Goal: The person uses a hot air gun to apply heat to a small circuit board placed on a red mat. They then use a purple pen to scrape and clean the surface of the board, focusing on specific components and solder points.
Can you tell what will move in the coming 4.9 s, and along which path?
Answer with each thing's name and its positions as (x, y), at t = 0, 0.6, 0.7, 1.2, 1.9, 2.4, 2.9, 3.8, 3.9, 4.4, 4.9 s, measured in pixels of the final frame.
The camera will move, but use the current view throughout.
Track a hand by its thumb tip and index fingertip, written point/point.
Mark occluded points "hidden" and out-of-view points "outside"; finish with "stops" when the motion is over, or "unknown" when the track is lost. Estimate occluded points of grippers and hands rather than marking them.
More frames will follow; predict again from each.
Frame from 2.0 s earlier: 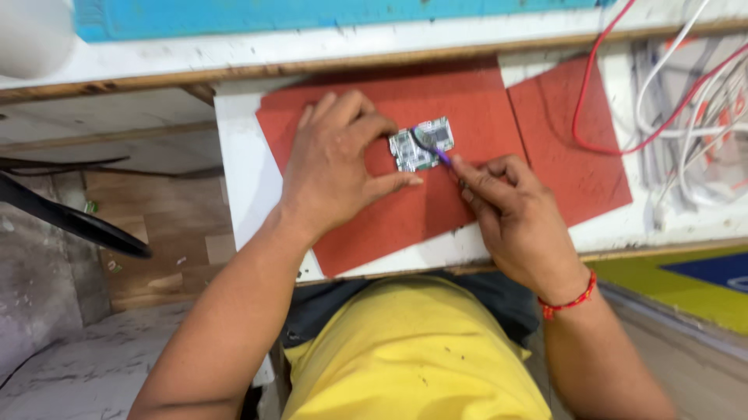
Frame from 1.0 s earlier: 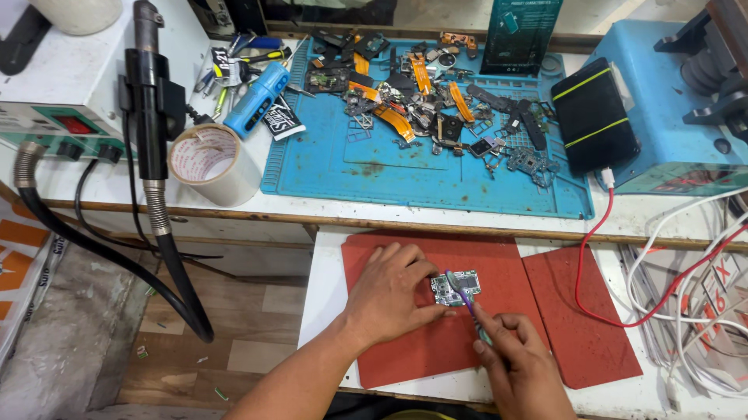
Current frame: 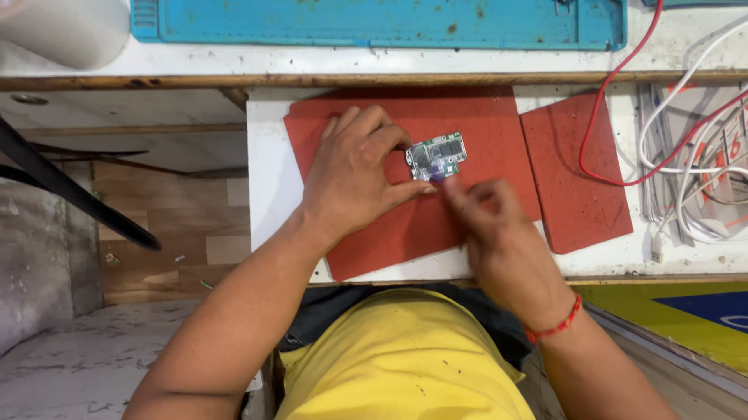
purple toothbrush: (444, 184) (480, 182) (463, 185) (443, 188) (444, 176) (458, 153) (454, 182) (461, 166) (434, 194) (437, 179) (446, 189)
right hand: (473, 225)/(450, 182) (498, 228)/(490, 189) (477, 223)/(468, 184) (453, 224)/(447, 185) (481, 215)/(453, 170) (472, 199)/(456, 163) (476, 218)/(458, 181) (476, 215)/(454, 173) (472, 227)/(448, 188) (486, 223)/(455, 180) (487, 224)/(459, 175)

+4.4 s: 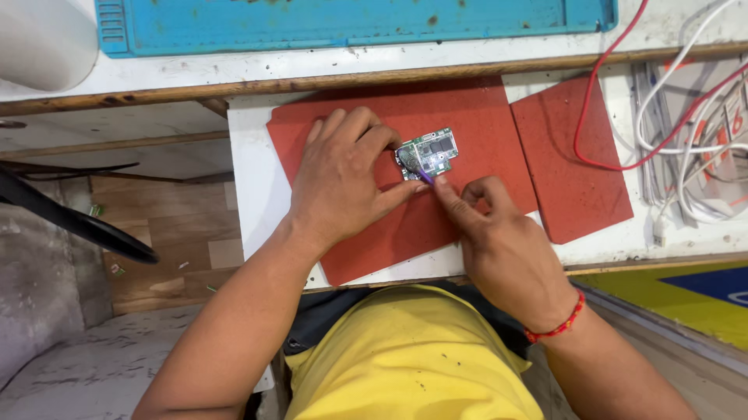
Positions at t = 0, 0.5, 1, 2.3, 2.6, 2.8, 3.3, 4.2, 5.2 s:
purple toothbrush: (429, 180) (438, 189) (468, 161) (436, 190) (450, 173) (437, 179) (442, 171) (432, 201) (439, 169)
small green circuit board: (425, 154) (423, 161) (428, 157) (427, 157) (429, 161) (425, 155) (423, 164) (417, 166) (427, 163)
left hand: (417, 190)/(390, 151) (417, 189)/(386, 147) (423, 189)/(392, 155) (418, 189)/(388, 154) (415, 194)/(385, 159) (419, 192)/(386, 153) (419, 199)/(389, 160) (412, 198)/(382, 142) (423, 195)/(383, 165)
right hand: (481, 223)/(446, 180) (481, 223)/(450, 174) (487, 203)/(469, 161) (483, 222)/(454, 179) (474, 218)/(453, 180) (476, 212)/(453, 169) (472, 210)/(445, 171) (462, 227)/(430, 191) (473, 201)/(446, 165)

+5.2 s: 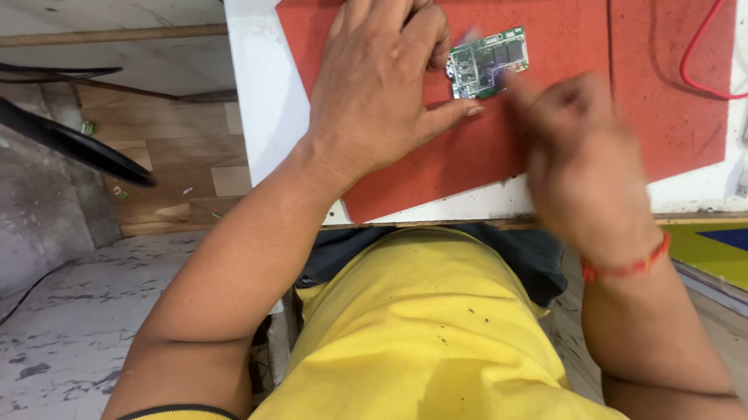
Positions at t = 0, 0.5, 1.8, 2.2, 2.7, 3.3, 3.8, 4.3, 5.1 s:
purple toothbrush: (500, 75) (524, 64) (478, 49) (496, 101) (508, 88) (487, 117) (495, 94) (529, 60) (478, 107)
small green circuit board: (487, 63) (489, 68) hidden (492, 58) (481, 74) (480, 75) (479, 72) (478, 77) (487, 68)
right hand: (539, 123)/(513, 67) (554, 142)/(517, 84) (525, 127)/(495, 77) (554, 139)/(522, 85) (553, 141)/(515, 88) (530, 156)/(509, 103) (535, 140)/(511, 82) (541, 128)/(520, 71) (555, 132)/(510, 83)

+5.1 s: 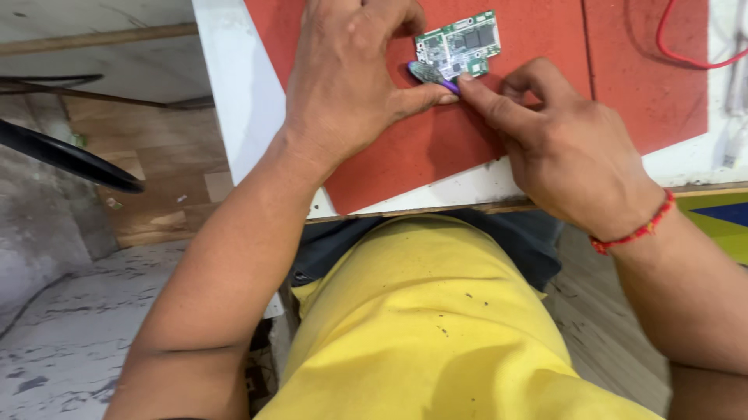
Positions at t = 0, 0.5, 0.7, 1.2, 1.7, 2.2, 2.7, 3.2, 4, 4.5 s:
purple toothbrush: (453, 89) (495, 52) (409, 82) (398, 95) (388, 96) (389, 101) (359, 73) (362, 76) (381, 99) (376, 103)
small green circuit board: (457, 48) (455, 51) (455, 51) (442, 48) (432, 53) (427, 61) (427, 52) (432, 53) (424, 49) (421, 53)
left hand: (444, 97)/(407, 37) (474, 119)/(435, 61) (428, 75)/(453, 84) (387, 122)/(405, 81) (351, 123)/(372, 83) (367, 115)/(368, 106) (363, 94)/(334, 115) (344, 109)/(356, 86) (352, 126)/(364, 96) (350, 137)/(361, 96)
right hand: (532, 107)/(482, 61) (512, 114)/(523, 49) (441, 137)/(464, 54) (488, 57)/(452, 28) (461, 74)/(448, 12) (450, 83)/(450, 21) (451, 82)/(453, 19) (456, 79)/(455, 19) (452, 78)/(448, 16) (445, 86)/(445, 17)

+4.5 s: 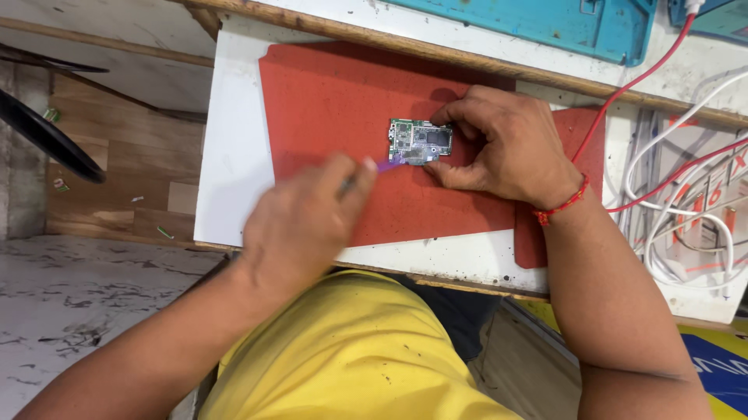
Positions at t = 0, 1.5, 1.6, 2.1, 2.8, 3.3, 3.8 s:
purple toothbrush: (379, 168) (376, 142) (388, 167) (396, 164) (395, 157) (402, 167) (405, 163)
left hand: (351, 189)/(368, 160) (359, 152)/(361, 138) (364, 176)/(372, 161) (372, 170)/(382, 155) (358, 177)/(381, 150) (371, 174)/(390, 152) (379, 175)/(383, 159)

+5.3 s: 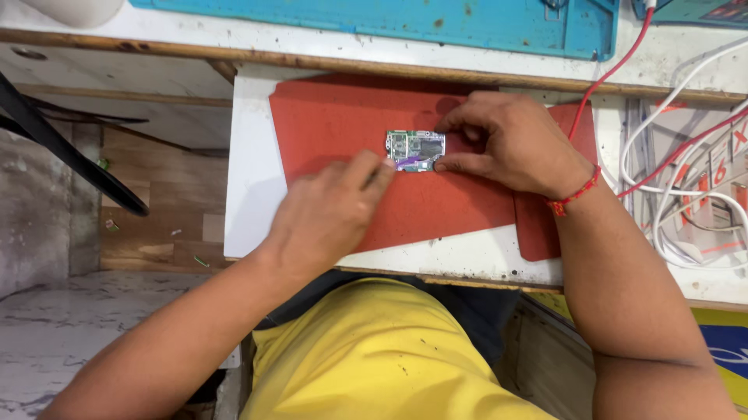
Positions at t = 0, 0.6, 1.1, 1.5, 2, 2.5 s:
purple toothbrush: (396, 166) (381, 166) (384, 174) (377, 171) (405, 152) (463, 196)
small green circuit board: (415, 150) (417, 151) (416, 148) (417, 150) (430, 136) (419, 145)
left hand: (361, 187)/(383, 154) (348, 185)/(367, 160) (343, 190)/(369, 155) (346, 194)/(362, 160) (399, 166)/(424, 160) (401, 178)/(393, 122)
right hand: (442, 168)/(444, 130) (443, 166)/(441, 134) (447, 162)/(441, 132) (447, 165)/(443, 131) (409, 188)/(409, 163) (477, 238)/(469, 184)

